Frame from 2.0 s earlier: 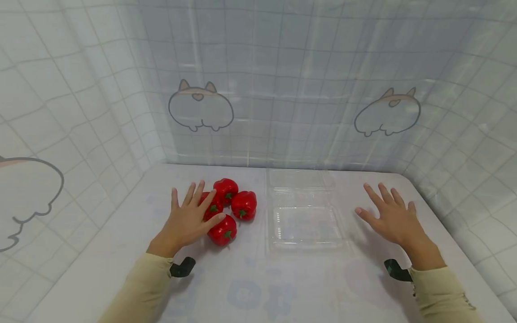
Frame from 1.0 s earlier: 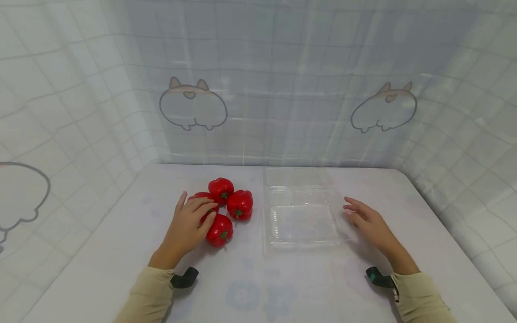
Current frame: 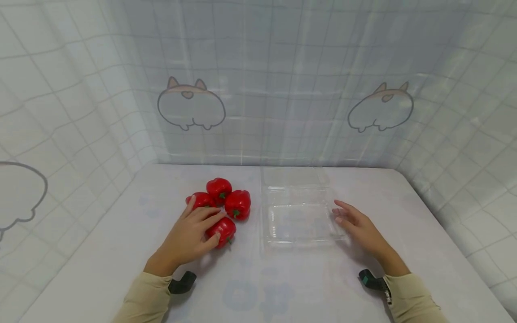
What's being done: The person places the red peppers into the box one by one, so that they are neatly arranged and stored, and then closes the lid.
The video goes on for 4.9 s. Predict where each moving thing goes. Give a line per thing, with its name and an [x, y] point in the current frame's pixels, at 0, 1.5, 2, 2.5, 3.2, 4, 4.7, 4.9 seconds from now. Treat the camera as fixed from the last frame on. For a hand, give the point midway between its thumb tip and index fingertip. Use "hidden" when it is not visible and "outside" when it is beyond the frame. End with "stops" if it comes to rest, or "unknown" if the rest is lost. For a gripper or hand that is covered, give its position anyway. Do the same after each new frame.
red bell pepper: [221, 231] [232, 222] [244, 212] [254, 202] [270, 196] [281, 198] [295, 202] [299, 201]
left hand: [213, 225] [228, 222] [240, 212] [250, 203] [267, 193] [281, 195] [296, 198] [300, 198]

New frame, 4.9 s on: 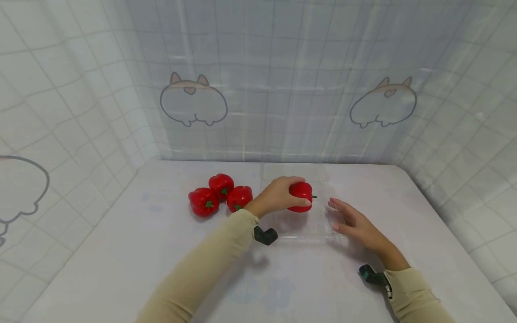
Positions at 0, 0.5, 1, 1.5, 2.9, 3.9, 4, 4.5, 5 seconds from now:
red bell pepper: [300, 196] [307, 196] [313, 200] stops
left hand: [301, 193] [308, 195] [313, 199] [313, 202] [306, 201] [309, 199] [309, 199] [304, 200] [275, 193]

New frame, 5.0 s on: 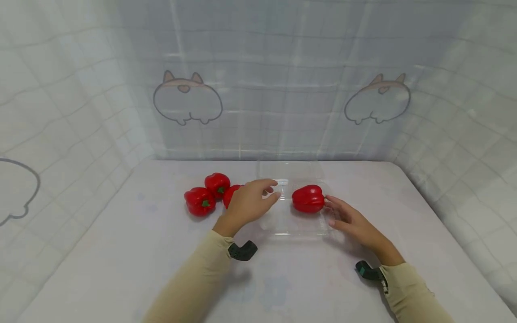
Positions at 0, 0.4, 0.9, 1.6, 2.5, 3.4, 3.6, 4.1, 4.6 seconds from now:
red bell pepper: [200, 201] [200, 201] [200, 201] [200, 201] [200, 202] [190, 190] [194, 189] [202, 183] [215, 183]
left hand: [271, 192] [233, 187] [194, 176] [178, 186] [186, 196] [177, 182] [181, 181] [190, 177] [205, 176]

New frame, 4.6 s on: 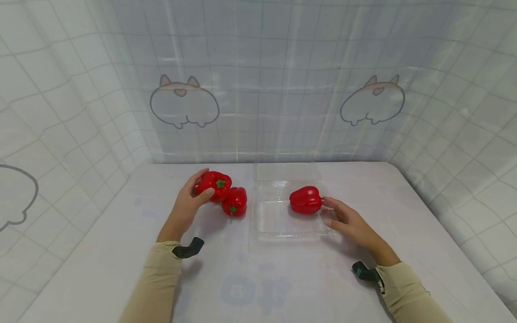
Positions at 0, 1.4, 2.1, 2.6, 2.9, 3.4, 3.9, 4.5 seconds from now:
red bell pepper: [213, 186] [237, 185] [256, 181] [270, 185] [273, 188] [276, 195] [278, 198] [279, 200]
left hand: [203, 179] [229, 180] [252, 180] [266, 183] [269, 186] [275, 194] [277, 199] [277, 201]

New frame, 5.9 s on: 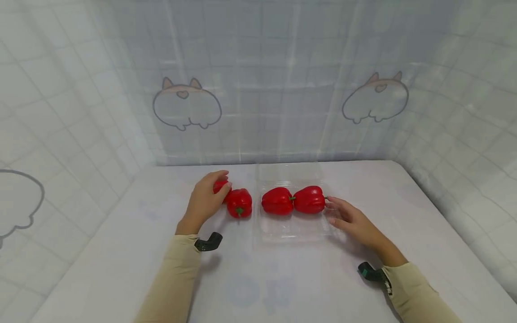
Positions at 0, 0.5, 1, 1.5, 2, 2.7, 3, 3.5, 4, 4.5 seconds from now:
left hand: [221, 179] [210, 182] [209, 186] [209, 188] [208, 188] [207, 189] [205, 190] [205, 185] [201, 176] [203, 173]

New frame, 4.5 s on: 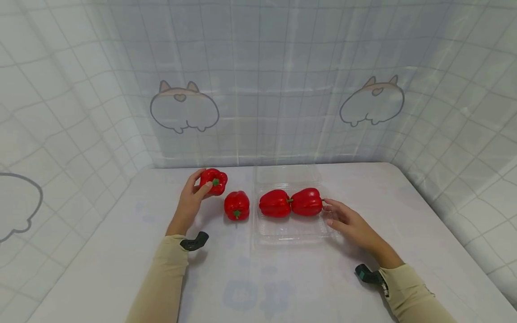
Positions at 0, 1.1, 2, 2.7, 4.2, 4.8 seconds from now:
red bell pepper: [213, 181] [223, 180] [233, 183] [247, 182] [301, 210] [308, 214]
left hand: [201, 176] [212, 173] [223, 174] [241, 181] [297, 208] [304, 216]

